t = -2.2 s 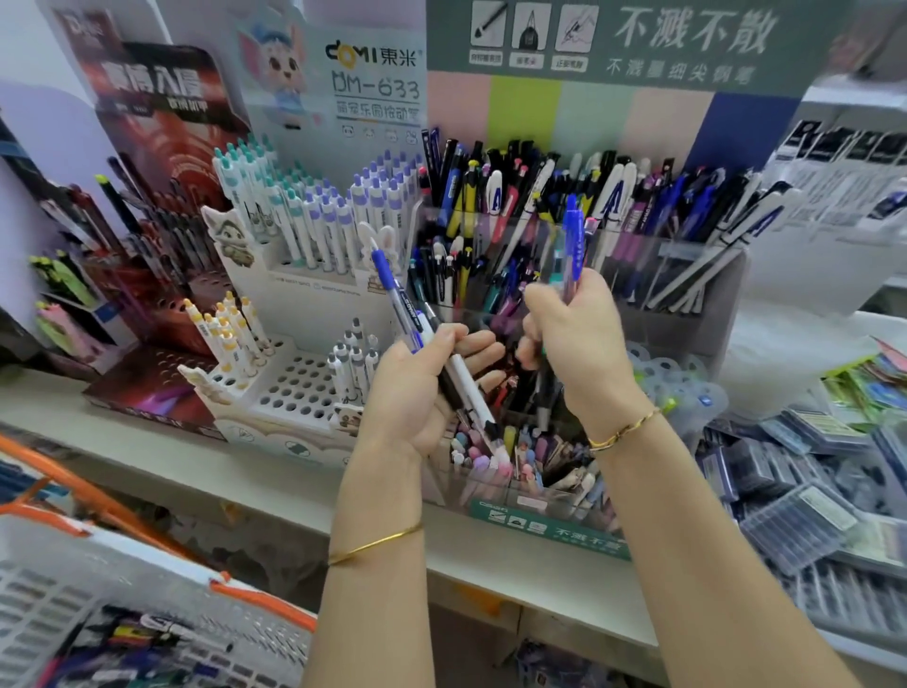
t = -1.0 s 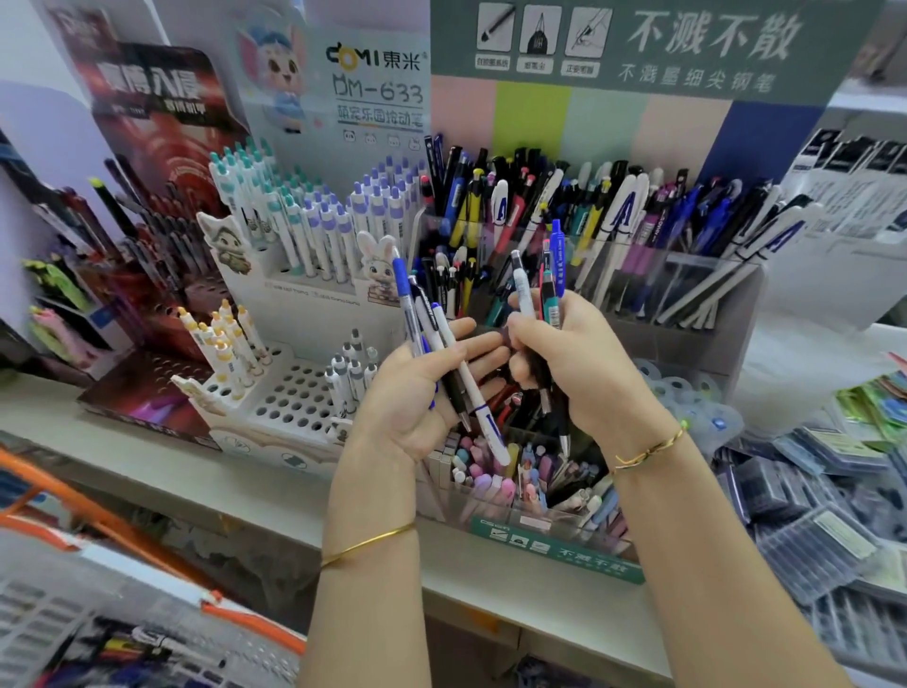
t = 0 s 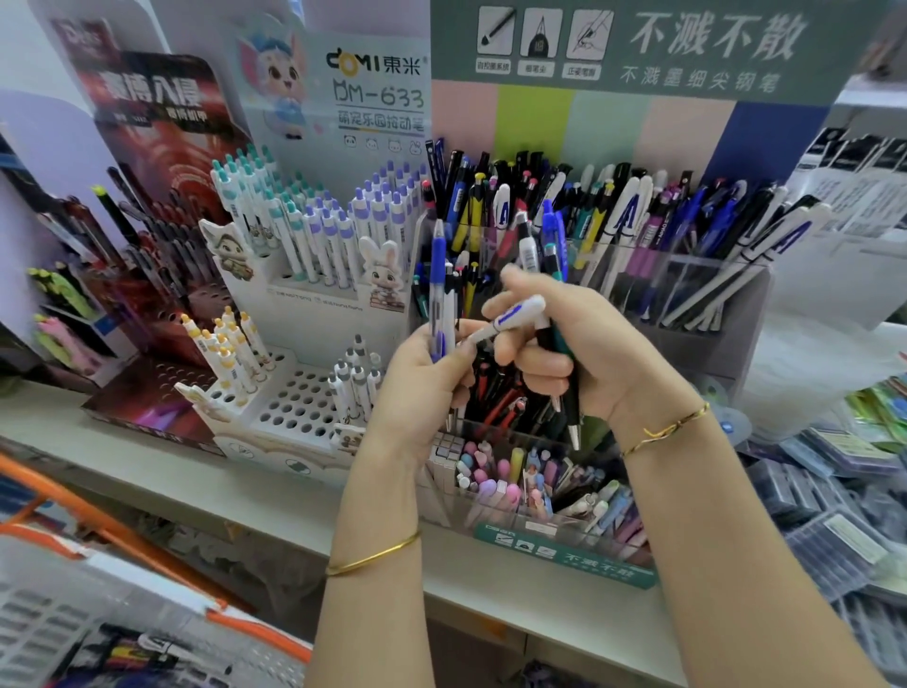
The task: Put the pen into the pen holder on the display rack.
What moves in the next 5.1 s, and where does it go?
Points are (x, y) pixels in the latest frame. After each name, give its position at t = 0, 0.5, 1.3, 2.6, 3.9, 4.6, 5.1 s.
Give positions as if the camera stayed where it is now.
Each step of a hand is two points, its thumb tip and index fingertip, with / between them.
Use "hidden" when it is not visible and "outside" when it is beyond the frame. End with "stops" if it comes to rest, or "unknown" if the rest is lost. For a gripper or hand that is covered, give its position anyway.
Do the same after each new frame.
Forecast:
small bunch of assorted pens: (445, 323) (441, 322) (538, 308) (540, 335) (432, 339) (439, 338) (416, 333)
translucent blue click pen: (558, 262) (563, 256) (548, 251) (538, 264) (565, 263) (492, 293) hidden
pink pen with black grip: hidden hidden hidden hidden (441, 313) (461, 303) (526, 252)
teal pen with black grip: (561, 343) (551, 293) (541, 290) hidden (452, 353) (454, 367) (438, 376)
white pen with blue clip: (496, 326) (530, 303) (522, 301) hidden (419, 338) (430, 341) (411, 324)
clear pen with blue cap: (438, 298) (431, 299) (454, 353) (497, 299) (387, 310) (405, 304) (391, 303)
left hand: (470, 344)/(480, 334) (472, 340)/(482, 317) (468, 362)/(433, 355) (548, 274)/(557, 271) (440, 288)/(460, 309) (459, 307)/(454, 303) (437, 312)/(429, 302)
right hand: (498, 272)/(482, 318) (509, 273)/(516, 295) (502, 299)/(510, 304) (505, 311)/(508, 319) (564, 258)/(600, 168) (517, 260)/(498, 238) (542, 219)/(560, 185)

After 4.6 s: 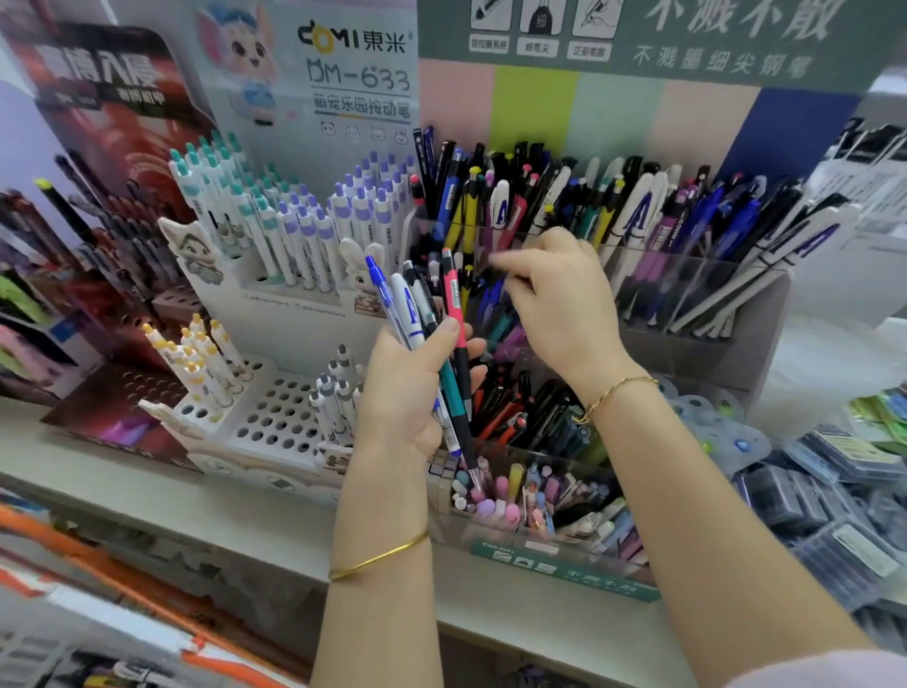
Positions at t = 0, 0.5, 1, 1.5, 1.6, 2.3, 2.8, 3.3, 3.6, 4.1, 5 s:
small bunch of assorted pens: (432, 352) (407, 347) (430, 353) (408, 343) (408, 343) (444, 340) (420, 335) (425, 337) (443, 341) (438, 332) (437, 334)
pink pen with black grip: (456, 315) (531, 261) (491, 306) (491, 306) (491, 306) hidden hidden hidden hidden hidden hidden
white pen with black grip: hidden hidden (446, 310) (531, 257) (525, 258) (510, 286) hidden hidden hidden hidden hidden
teal pen with black grip: (449, 383) (431, 394) (447, 390) (432, 399) (438, 395) (471, 372) (498, 305) (495, 307) hidden hidden hidden
white pen with black grip: hidden hidden hidden hidden hidden hidden hidden hidden (459, 350) (515, 285) (487, 314)
white pen with blue clip: (422, 355) (401, 337) (421, 342) (405, 336) (404, 336) (444, 340) (429, 338) (432, 345) (447, 343) (443, 338) (449, 343)
clear pen with blue cap: (394, 315) (378, 314) (398, 304) (384, 308) (384, 308) (419, 302) (402, 300) (404, 303) (424, 302) stops
left hand: (453, 318)/(447, 311) (429, 323)/(420, 312) (452, 320)/(449, 308) (428, 315)/(428, 312) (429, 314)/(429, 319) (470, 313)/(466, 302) (456, 308)/(456, 307) (452, 324)/(455, 302) (472, 321)/(472, 303) (462, 322)/(482, 313) (455, 326)/(472, 316)
right hand: (517, 264)/(495, 239) (547, 221)/(568, 183) (537, 248)/(526, 214) (568, 219)/(573, 187) (554, 221)/(563, 185) (540, 278)/(506, 247) (524, 243)/(521, 242) (498, 249)/(507, 249) (496, 273)/(513, 249) (535, 225)/(532, 223) (525, 269)/(509, 262)

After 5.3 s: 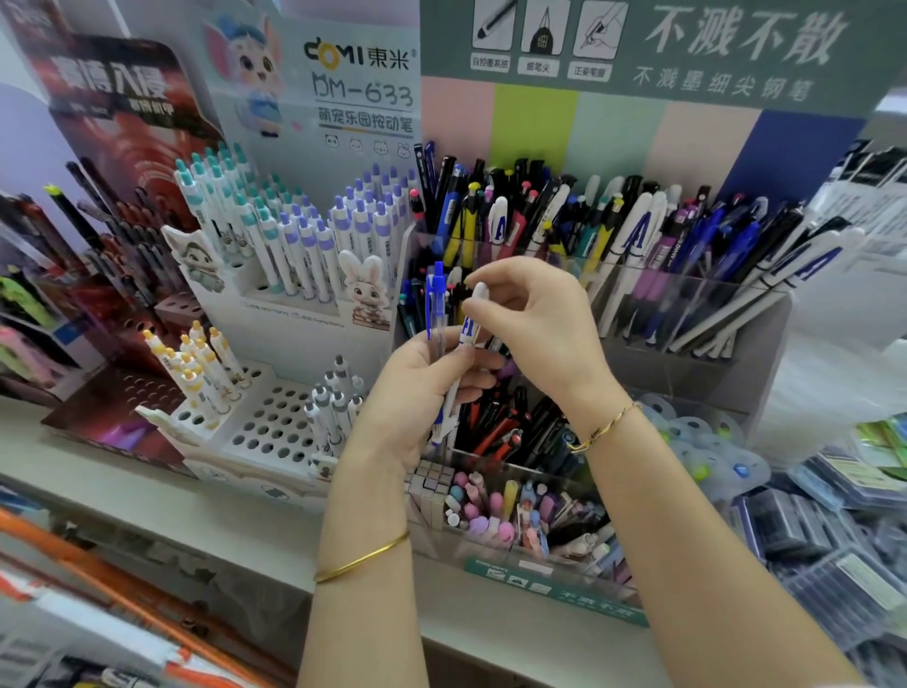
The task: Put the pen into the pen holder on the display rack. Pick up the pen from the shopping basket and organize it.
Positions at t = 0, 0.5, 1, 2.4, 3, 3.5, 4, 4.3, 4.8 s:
white pen with blue clip: (461, 357) (488, 315) stops
clear pen with blue cap: (437, 321) (397, 321) (466, 325) hidden hidden hidden hidden hidden hidden
left hand: (469, 343)/(486, 333) (426, 331)/(426, 329) (459, 343)/(465, 321) (381, 403)/(390, 361) outside outside outside outside outside
right hand: (470, 289)/(468, 273) (493, 265)/(512, 248) (491, 259)/(481, 253) (495, 331)/(457, 310) outside outside outside outside outside

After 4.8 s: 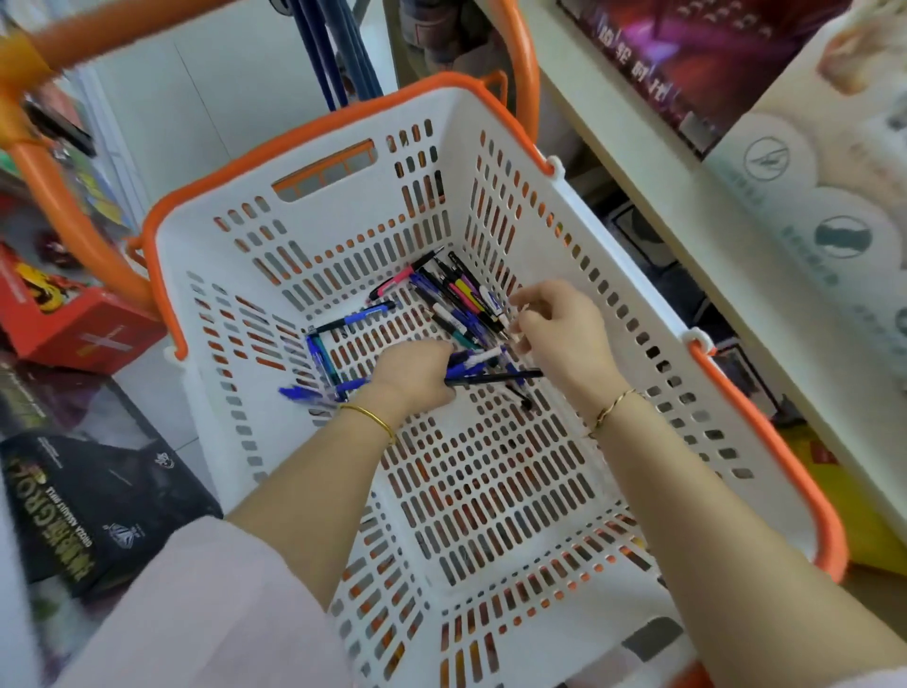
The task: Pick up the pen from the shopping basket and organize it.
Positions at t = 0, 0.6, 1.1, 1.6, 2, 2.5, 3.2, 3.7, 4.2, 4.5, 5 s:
bunch of blue, black and white pens: (425, 377) (526, 360) hidden hidden hidden hidden hidden hidden hidden hidden hidden
slim black pen: (489, 377) (460, 173) hidden hidden hidden hidden hidden hidden hidden hidden hidden
left hand: (449, 381)/(443, 369) (533, 285)/(539, 265) outside unknown
right hand: (534, 315)/(509, 296) (649, 249)/(622, 212) unknown

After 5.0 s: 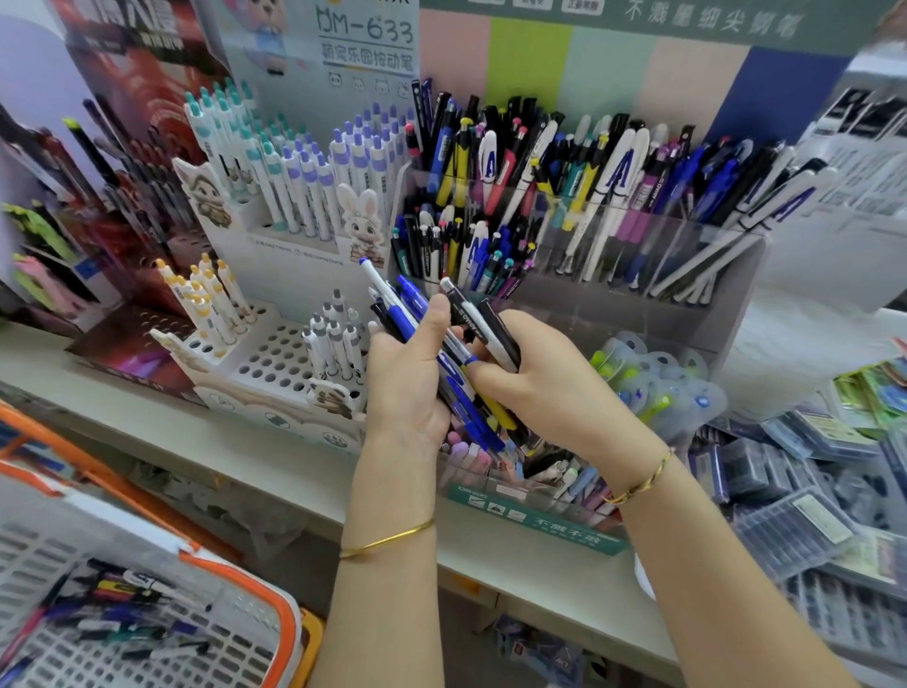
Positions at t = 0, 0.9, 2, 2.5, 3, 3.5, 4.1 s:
bunch of blue, black and white pens: (446, 369) (417, 367) (439, 380) (438, 385) (459, 398) (427, 397) (388, 390)
slim black pen: (502, 338) (550, 345) (524, 304) (552, 276) hidden hidden hidden
left hand: (444, 302)/(444, 316) (418, 314)/(420, 319) (465, 328)/(474, 308) (463, 332)/(469, 318) (503, 352)/(511, 351) (442, 324)/(446, 330) (424, 348)/(424, 339)
right hand: (464, 363)/(477, 359) (491, 352)/(485, 345) (469, 299)/(454, 314) (506, 282)/(509, 301) (468, 305)/(481, 317) (554, 256)/(564, 258) (452, 362)/(480, 360)

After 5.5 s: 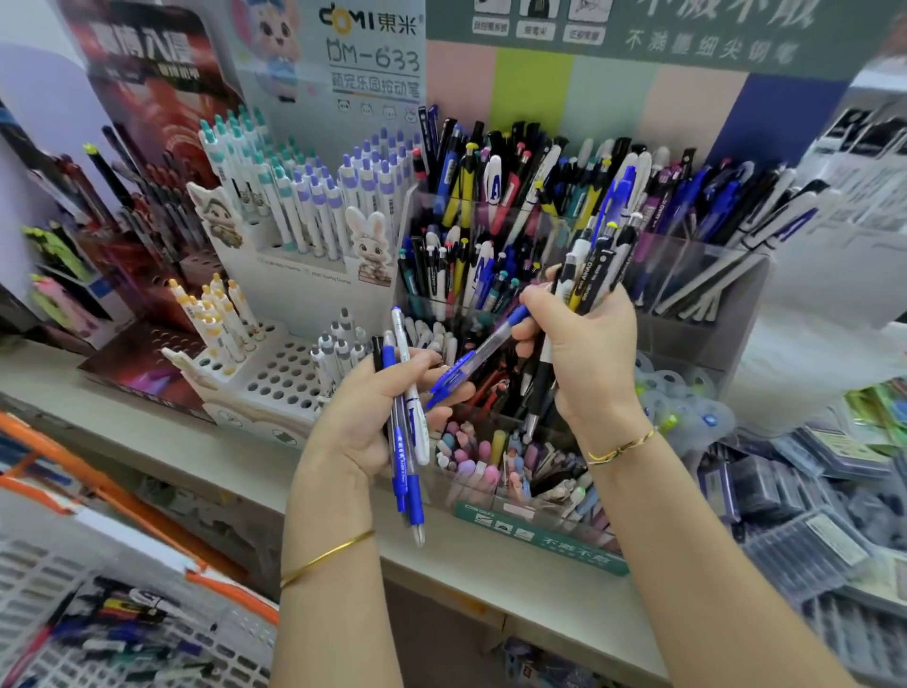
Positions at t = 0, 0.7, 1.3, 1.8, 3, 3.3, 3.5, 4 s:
bunch of blue, black and white pens: (404, 418) (394, 395) (419, 441) (375, 422) (403, 402) (404, 400) (448, 392) (456, 387)
left hand: (429, 354)/(438, 356) (425, 345)/(426, 346) (467, 380)/(477, 386) (407, 355)/(409, 355) (421, 355)/(433, 312) (415, 339)/(415, 301) (425, 323)/(439, 290) (427, 303)/(439, 286)
right hand: (531, 290)/(541, 281) (468, 391)/(482, 381) (466, 336)/(483, 328) (506, 305)/(533, 306) (442, 396)/(442, 385) (446, 389)/(450, 380) (432, 384)/(441, 379) (424, 388)/(427, 378)

